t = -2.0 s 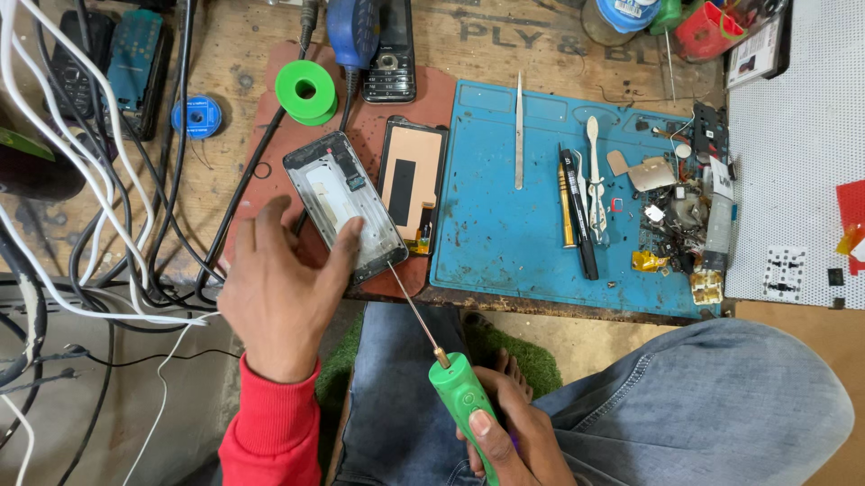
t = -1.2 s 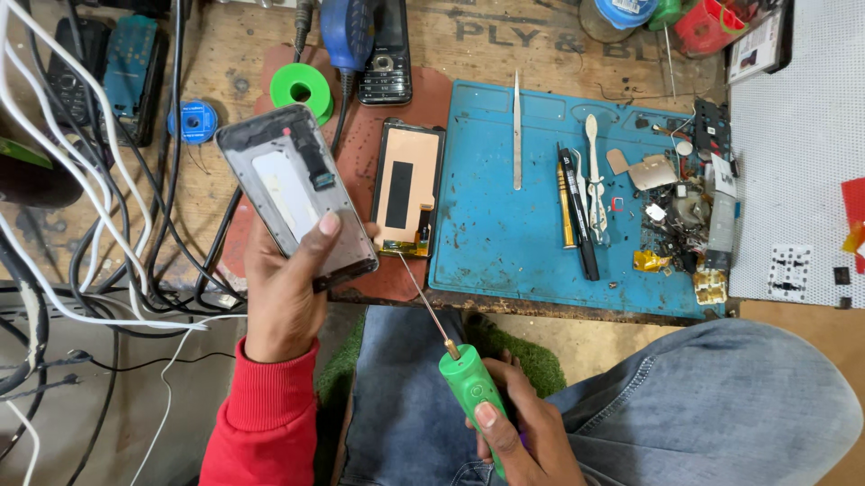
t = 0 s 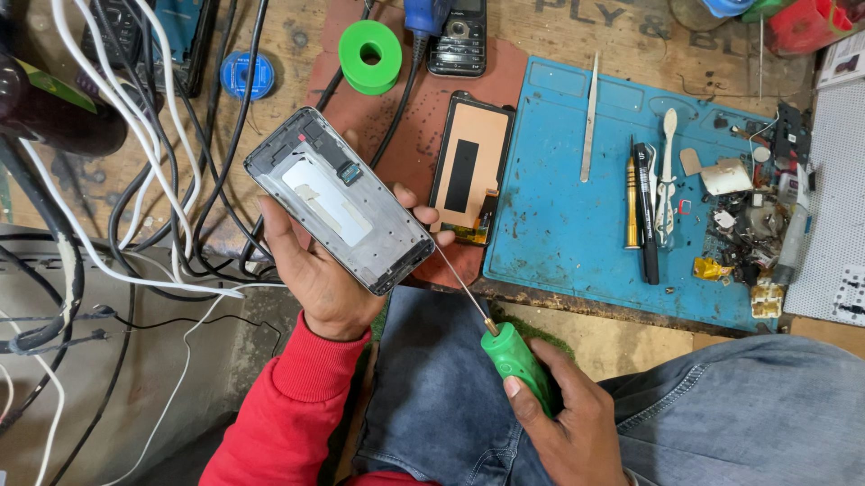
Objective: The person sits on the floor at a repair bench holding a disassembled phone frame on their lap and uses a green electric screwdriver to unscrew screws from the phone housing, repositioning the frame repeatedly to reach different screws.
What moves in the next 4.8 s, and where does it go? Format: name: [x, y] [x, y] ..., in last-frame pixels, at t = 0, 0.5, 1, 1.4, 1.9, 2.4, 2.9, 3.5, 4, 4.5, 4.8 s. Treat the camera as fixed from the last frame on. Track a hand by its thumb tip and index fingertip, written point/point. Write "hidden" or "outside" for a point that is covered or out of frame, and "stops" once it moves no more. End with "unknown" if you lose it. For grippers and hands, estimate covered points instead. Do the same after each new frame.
disassembled gray phone frame: [341, 201] [346, 202] [357, 203] [369, 218] [373, 227] [387, 235] [396, 249] stops
green electric screwdriver: [514, 359] [517, 357] [516, 351] [512, 346] [509, 344] [502, 337] [498, 332] [497, 326] stops
left hand: [252, 207]/[349, 135] [258, 208]/[372, 165] [267, 205]/[379, 146] [271, 206]/[398, 183] [269, 205]/[409, 182] [291, 215]/[425, 191] [328, 225]/[414, 171] stops
right hand: [511, 382]/[532, 344] [514, 383]/[534, 343] [514, 375]/[530, 339] [510, 370]/[528, 333] [505, 367]/[521, 331] [502, 360]/[513, 327] [497, 356]/[508, 323] [496, 348]/[508, 316] stops

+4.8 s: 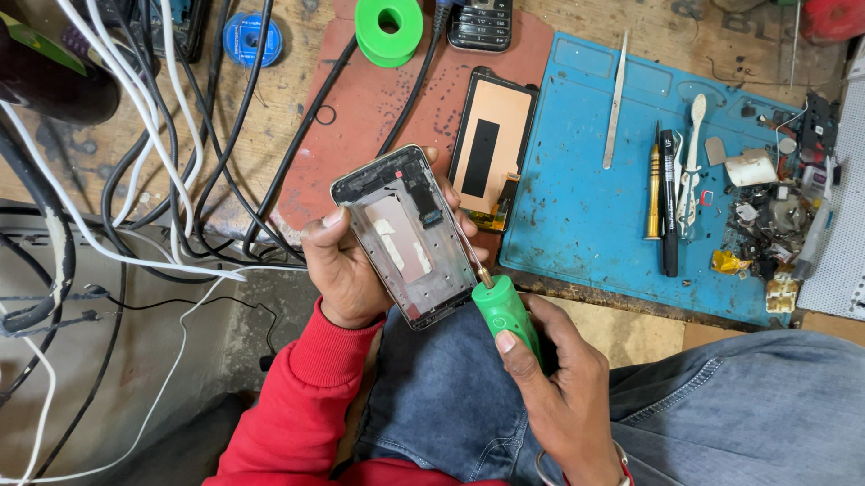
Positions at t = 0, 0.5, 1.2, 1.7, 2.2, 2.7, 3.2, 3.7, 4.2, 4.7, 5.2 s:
disassembled gray phone frame: [407, 238] [406, 241] [407, 240] [407, 242] [407, 244] [406, 246] [404, 247] [405, 249] [390, 272] [382, 280] [383, 282]
green electric screwdriver: [503, 311] [504, 310] [502, 308] [503, 308] [503, 306] [510, 307] [511, 305] [515, 305] [548, 311] [563, 310] [580, 303]
left hand: [337, 208]/[429, 150] [341, 208]/[438, 155] [337, 207]/[441, 153] [340, 209]/[440, 157] [341, 213]/[439, 161] [336, 206]/[437, 161] [336, 203]/[440, 168] [337, 205]/[441, 166] [332, 198]/[455, 177] [335, 202]/[457, 215] [337, 204]/[462, 203]
right hand: [503, 336]/[515, 302] [505, 335]/[517, 301] [504, 335]/[517, 299] [503, 333]/[515, 297] [504, 331]/[515, 297] [510, 332]/[521, 296] [514, 332]/[524, 298] [518, 331]/[528, 298] [544, 339]/[566, 301] [554, 337]/[585, 291] [572, 326]/[598, 284]

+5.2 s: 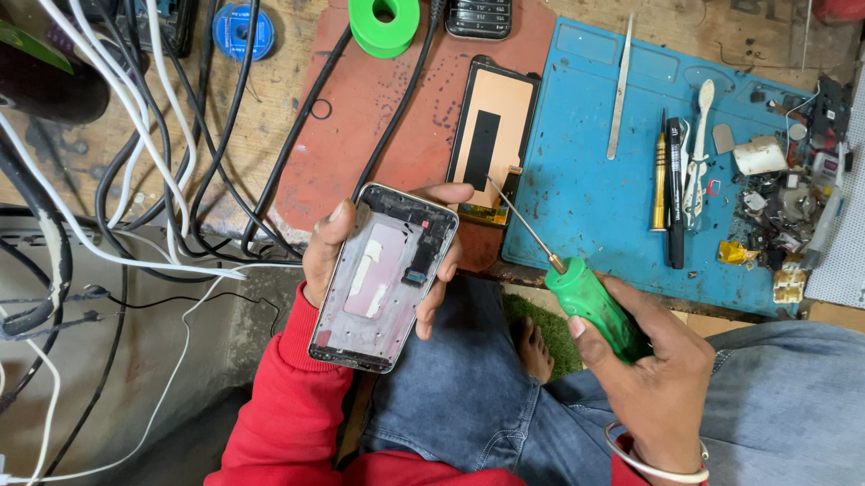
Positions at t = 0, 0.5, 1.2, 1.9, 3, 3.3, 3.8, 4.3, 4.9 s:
disassembled gray phone frame: [384, 278] [391, 278] [365, 263] [368, 264] [372, 266] [374, 266] stops
green electric screwdriver: [584, 296] [553, 293] [568, 315] [561, 308] [553, 301] [548, 299] [539, 292] stops
left hand: [335, 201]/[463, 197] [365, 187]/[465, 156] [354, 169]/[460, 180] [360, 174]/[461, 186] [365, 174]/[466, 190] [369, 177]/[468, 190] [372, 178]/[472, 197] [373, 178]/[471, 197] [376, 179]/[477, 202]
right hand: [576, 320]/[601, 277] [531, 322]/[546, 279] [563, 346]/[589, 294] [556, 336]/[580, 289] [545, 330]/[571, 281] [541, 328]/[569, 279] [530, 319]/[559, 274] stops

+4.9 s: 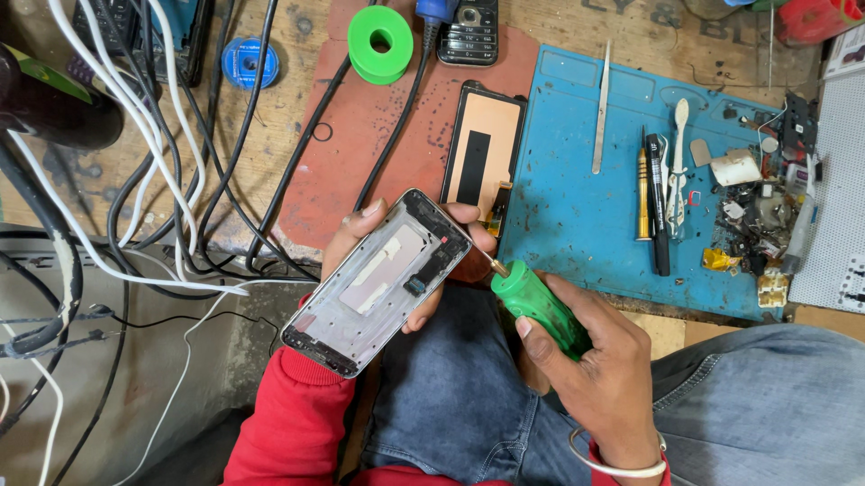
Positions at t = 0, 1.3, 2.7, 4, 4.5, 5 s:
disassembled gray phone frame: [377, 283] [375, 287] [378, 284] [379, 285] [389, 296] [395, 254]
green electric screwdriver: [530, 297] [520, 296] [529, 301] [537, 281] [507, 229] [553, 233]
left hand: [374, 196]/[471, 216] [376, 203]/[473, 217] [373, 199]/[472, 213] [375, 193]/[453, 157] [394, 233]/[464, 184] [300, 175]/[446, 146]
right hand: [521, 324]/[548, 278] [510, 322]/[535, 275] [522, 327]/[547, 279] [502, 311]/[520, 289] [447, 265]/[483, 216] [492, 258]/[515, 233]

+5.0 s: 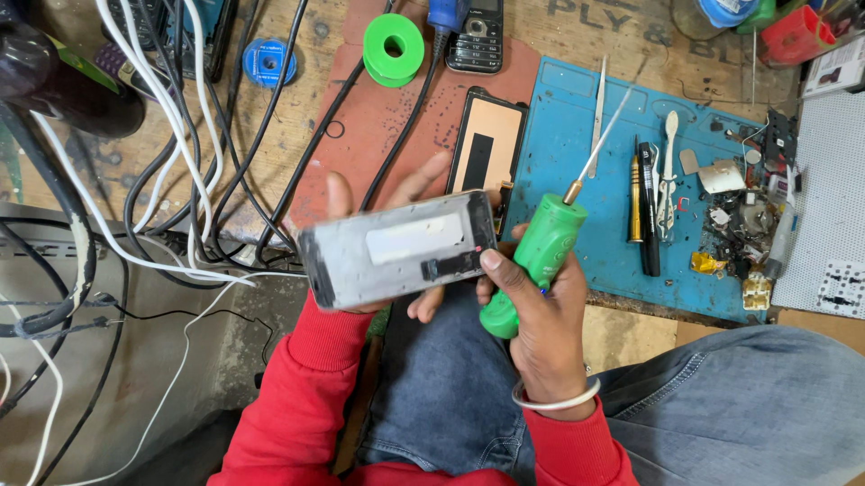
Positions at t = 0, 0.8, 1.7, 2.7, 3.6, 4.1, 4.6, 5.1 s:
disassembled gray phone frame: [399, 250] [448, 238] [388, 212] [373, 206] [374, 207] [378, 206] [381, 208] [387, 211]
green electric screwdriver: [550, 235] [602, 309] [501, 295] [524, 358] [532, 352] stops
left hand: [311, 170]/[451, 148] [314, 193]/[413, 186] [352, 214]/[428, 138] [342, 208]/[419, 144] [343, 210]/[424, 152] [346, 205]/[428, 150] [350, 205]/[435, 153] [357, 210]/[441, 158]
right hand: [492, 257]/[513, 235] [524, 284]/[571, 279] [454, 317]/[477, 277] [522, 380]/[539, 337] [527, 372]/[544, 330] stops

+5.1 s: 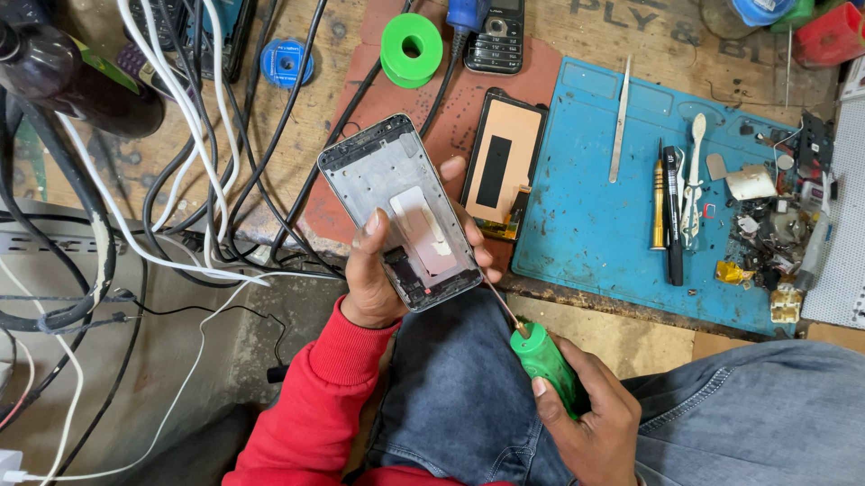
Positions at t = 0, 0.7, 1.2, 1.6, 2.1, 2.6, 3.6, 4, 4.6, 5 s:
left hand: [372, 213]/[457, 159] [371, 215]/[455, 156] [374, 220]/[449, 155] [374, 220]/[446, 154] [371, 223]/[442, 152] [359, 220]/[425, 145] [369, 226]/[431, 148] [369, 226]/[434, 149] [384, 226]/[449, 158] [387, 228]/[452, 159]

